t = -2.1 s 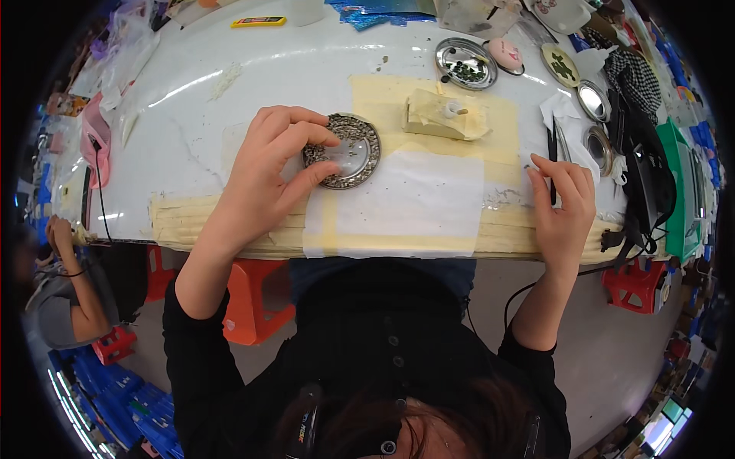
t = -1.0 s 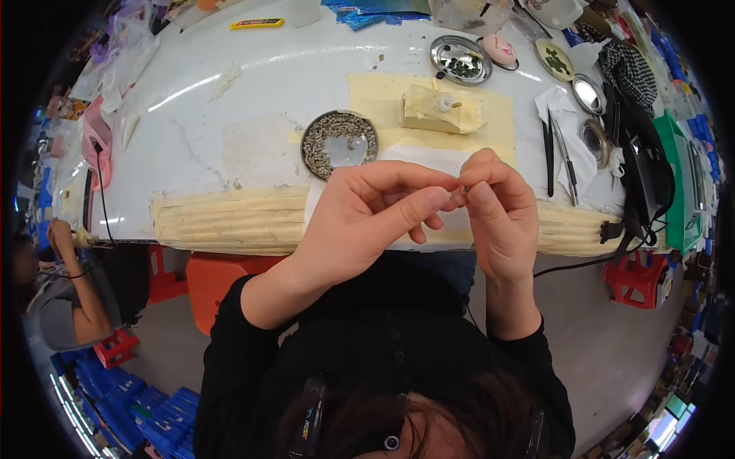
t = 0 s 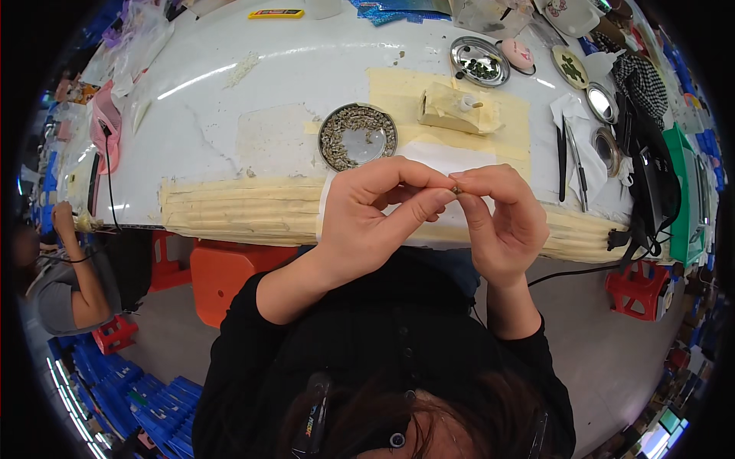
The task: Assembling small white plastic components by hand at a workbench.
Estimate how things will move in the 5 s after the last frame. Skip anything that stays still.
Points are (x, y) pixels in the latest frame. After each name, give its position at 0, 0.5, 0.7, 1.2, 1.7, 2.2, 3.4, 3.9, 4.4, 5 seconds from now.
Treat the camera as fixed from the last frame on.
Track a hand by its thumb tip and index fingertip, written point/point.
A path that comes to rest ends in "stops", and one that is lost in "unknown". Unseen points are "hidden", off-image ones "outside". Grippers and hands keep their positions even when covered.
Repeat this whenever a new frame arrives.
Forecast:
small metal jewelry piece: (456, 189) (452, 189) (445, 188) (451, 190) (451, 190) (454, 190) (497, 173) (506, 164) stops
left hand: (438, 195)/(445, 185) (438, 195)/(444, 186) (435, 191)/(440, 185) (437, 201)/(442, 184) (434, 202)/(440, 188) (437, 198)/(444, 190) (368, 165)/(366, 153) (334, 141)/(334, 133) (360, 145)/(358, 137) (358, 144)/(353, 139)
right hand: (456, 192)/(462, 183) (451, 193)/(459, 180) (451, 192)/(454, 175) (454, 195)/(458, 179) (453, 195)/(459, 179) (460, 191)/(457, 183) (512, 175)/(510, 167) (522, 171)/(515, 159) (527, 166)/(527, 149) (534, 186)/(536, 172)

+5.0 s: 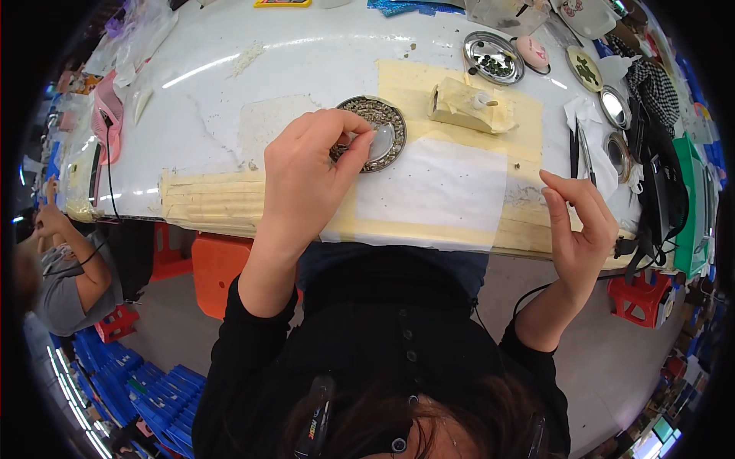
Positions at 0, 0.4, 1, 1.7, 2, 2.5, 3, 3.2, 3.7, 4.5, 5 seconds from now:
small metal jewelry piece: hidden (389, 161) (428, 175) (440, 175) (437, 173) (439, 173) (435, 167) (434, 162) (435, 166) (441, 166) (439, 160)
left hand: (365, 139)/(360, 134) (368, 155)/(378, 143) (408, 171)/(417, 162) (430, 192)/(423, 162) (426, 188)/(417, 159) (427, 187)/(434, 173) (427, 177)/(422, 163) (422, 173)/(420, 160) (424, 179)/(424, 162) (426, 179)/(429, 159) (421, 172)/(425, 152)
right hand: (546, 190)/(548, 176) (471, 207)/(477, 193) (436, 191)/(440, 170) (443, 181)/(445, 167) (441, 180)/(442, 167) (443, 173)/(444, 162) (442, 170)/(446, 160) (441, 169)/(444, 160) (445, 169)/(441, 153) (448, 174)/(444, 158) (445, 173)/(443, 151)

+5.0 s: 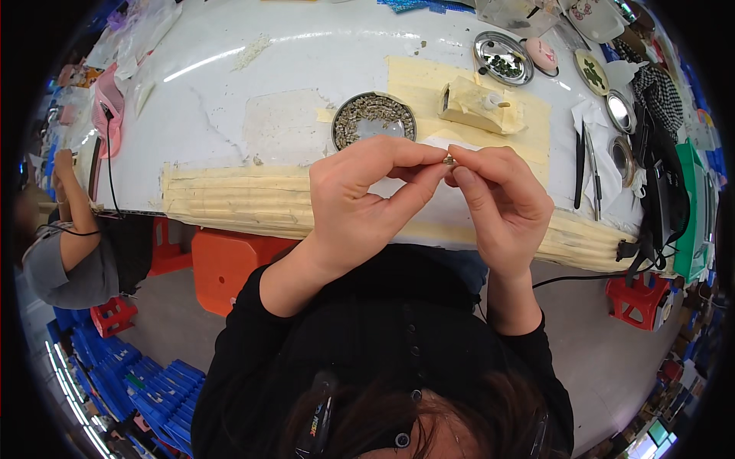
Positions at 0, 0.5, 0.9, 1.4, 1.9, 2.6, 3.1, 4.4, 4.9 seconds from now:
small metal jewelry piece: (449, 160) (449, 158) (447, 159) (445, 160) (445, 161) (460, 171) (458, 171) (458, 175) (450, 175)
left hand: (431, 171)/(435, 150) (431, 168)/(436, 148) (429, 168)/(434, 150) (430, 169)/(432, 153) (431, 166)/(432, 151) (436, 173)/(448, 158) (439, 174)/(444, 157) (441, 182)/(446, 163) (438, 179)/(443, 166)
right hand: (455, 172)/(454, 150) (453, 174)/(454, 146) (456, 176)/(458, 147) (456, 180)/(456, 157) (453, 181)/(454, 155) (463, 175)/(461, 170) (468, 171)/(462, 171) (466, 172)/(451, 174) (501, 181)/(498, 175)

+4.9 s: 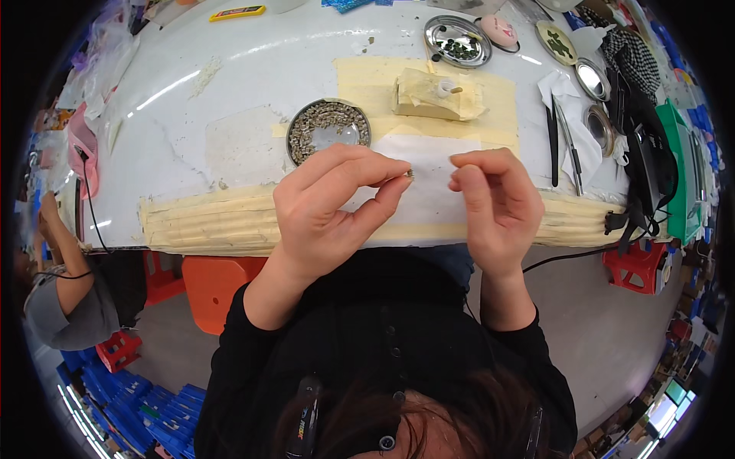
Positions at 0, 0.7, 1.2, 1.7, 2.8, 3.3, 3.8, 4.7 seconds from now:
small metal jewelry piece: (492, 151) (492, 151) (492, 151) (498, 162) (500, 179) (486, 181) (501, 143) (496, 146)
small metal jewelry piece: (409, 173) (427, 175) (418, 168) (421, 167) (415, 169) (416, 170) (390, 152) (413, 163)
left hand: (397, 178)/(400, 165) (413, 179)/(419, 167) (403, 174)/(408, 161) (404, 171)/(409, 159) (400, 176)/(404, 164) (405, 177)/(408, 162) (364, 154)/(386, 145) (399, 171)/(398, 155)
right hand: (467, 170)/(463, 164) (562, 231)/(543, 211) (491, 162)/(505, 154) (496, 168)/(502, 160) (509, 169)/(487, 168) (491, 176)/(479, 169) (507, 151)/(513, 145) (446, 180)/(451, 167)

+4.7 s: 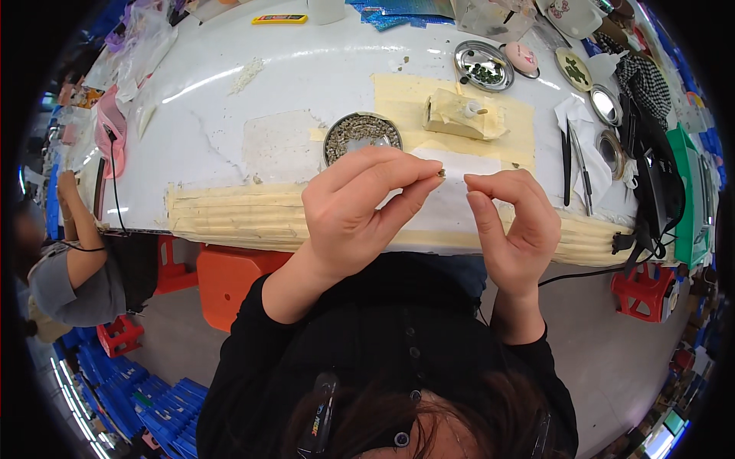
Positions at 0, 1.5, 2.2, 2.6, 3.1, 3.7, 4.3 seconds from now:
right hand: (469, 191)/(474, 180) (456, 186)/(443, 184) (454, 187)/(444, 182) (452, 188)/(446, 183) (453, 187)/(446, 185) (487, 158)/(487, 148) (498, 114)/(506, 110)

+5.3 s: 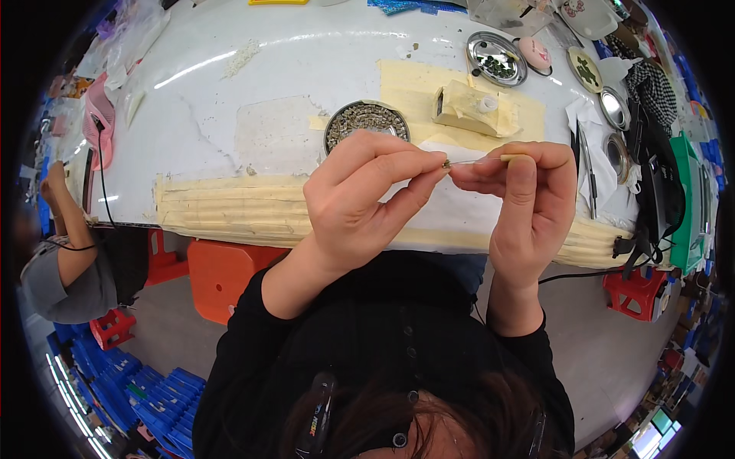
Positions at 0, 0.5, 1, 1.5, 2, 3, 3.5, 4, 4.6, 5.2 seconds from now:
glue needle with tape-wrapped handle: (503, 158) (502, 158) (501, 158) (528, 102) (503, 101) stops
right hand: (518, 159)/(509, 153) (515, 159)/(507, 152) (514, 159)/(507, 152) (537, 104)/(539, 100) (453, 177)/(436, 156) (456, 179)/(449, 174) (456, 180)/(454, 175) (455, 181)/(450, 174) (458, 180)/(455, 176) (459, 179)/(457, 177)

